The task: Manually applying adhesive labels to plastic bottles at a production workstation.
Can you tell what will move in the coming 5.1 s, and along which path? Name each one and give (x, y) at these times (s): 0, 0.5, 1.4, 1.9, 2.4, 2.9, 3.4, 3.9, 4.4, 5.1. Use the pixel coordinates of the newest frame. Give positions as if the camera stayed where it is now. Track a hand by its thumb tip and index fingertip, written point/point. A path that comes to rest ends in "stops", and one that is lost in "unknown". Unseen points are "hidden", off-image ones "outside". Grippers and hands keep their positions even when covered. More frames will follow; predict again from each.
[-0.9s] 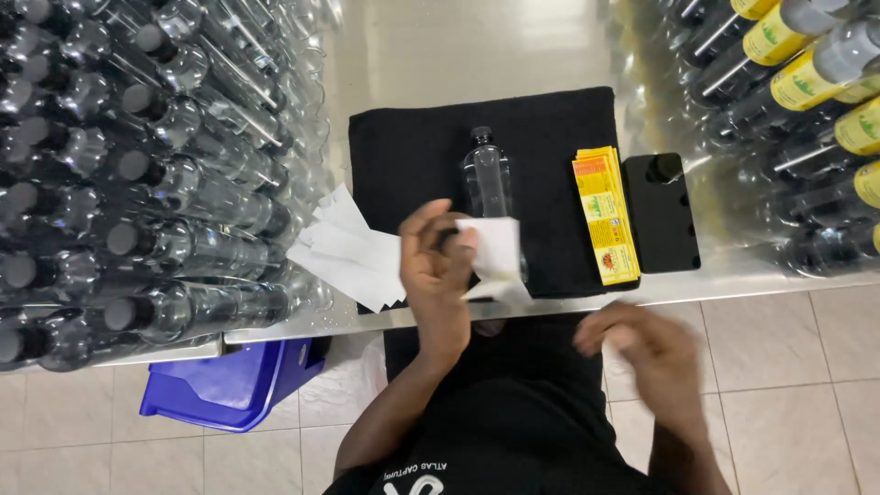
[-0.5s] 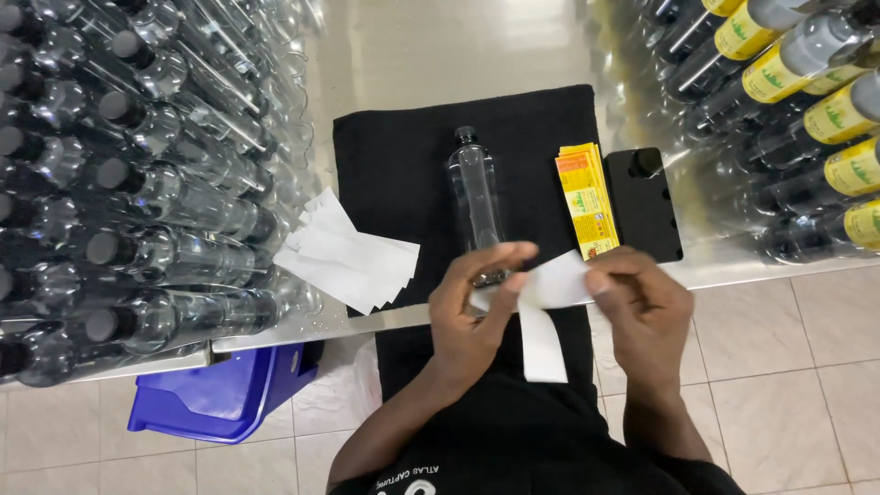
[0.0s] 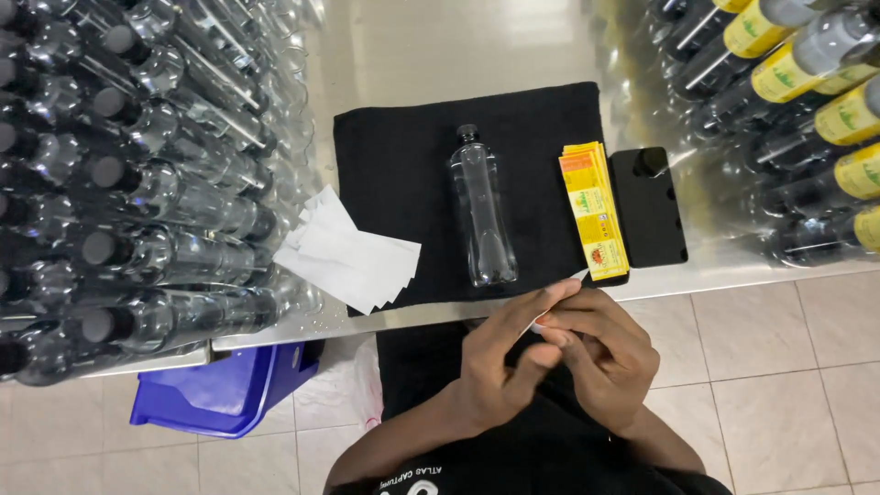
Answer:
yellow adhesive label: (561, 298) (520, 287) (472, 267) (504, 256) (493, 211) (490, 182) stops
white label backing strip: (464, 296) (403, 262) (355, 257) stops
left hand: (553, 354)/(559, 287) (354, 233)/(382, 232) (440, 250)/(441, 238) (464, 255)/(460, 244) (457, 213)/(454, 218) (451, 174)/(444, 163) (451, 178)/(444, 161) (451, 181)/(445, 164) (452, 180)/(445, 164) (460, 174)/(457, 177)
right hand: (550, 328)/(545, 318) (586, 304)/(581, 296) (525, 324)/(513, 320) (537, 303)/(531, 274) (509, 200)/(522, 208) (509, 180)/(522, 174) (507, 184)/(517, 173) (507, 176)/(518, 172) (510, 186)/(522, 181) (497, 177)/(513, 183)

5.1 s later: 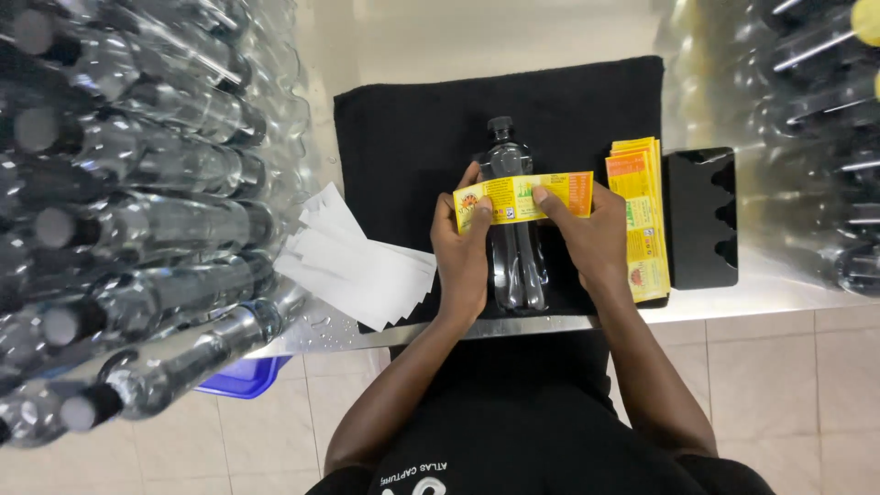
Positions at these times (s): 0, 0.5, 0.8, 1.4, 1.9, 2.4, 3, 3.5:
clear plastic bottle with black cap: (513, 219) (583, 275) (614, 275) (524, 314) (546, 327) (532, 321) (536, 322) (546, 320)
yellow adhesive label: (525, 198) (584, 288) (620, 296) (548, 354) (564, 335) (537, 333) (543, 348) (552, 336)
left hand: (493, 203)/(486, 198) (565, 310)/(524, 295) (542, 356)/(532, 344) (503, 301)/(526, 287) (574, 387)/(522, 253) (596, 383)/(534, 270) (595, 366)/(518, 247) (614, 366)/(537, 243)
right hand: (532, 195)/(549, 198) (559, 318)/(550, 264) (595, 338)/(587, 271) (513, 358)/(546, 300) (559, 368)/(543, 307) (525, 378)/(529, 352) (520, 371)/(566, 325) (538, 354)/(591, 318)

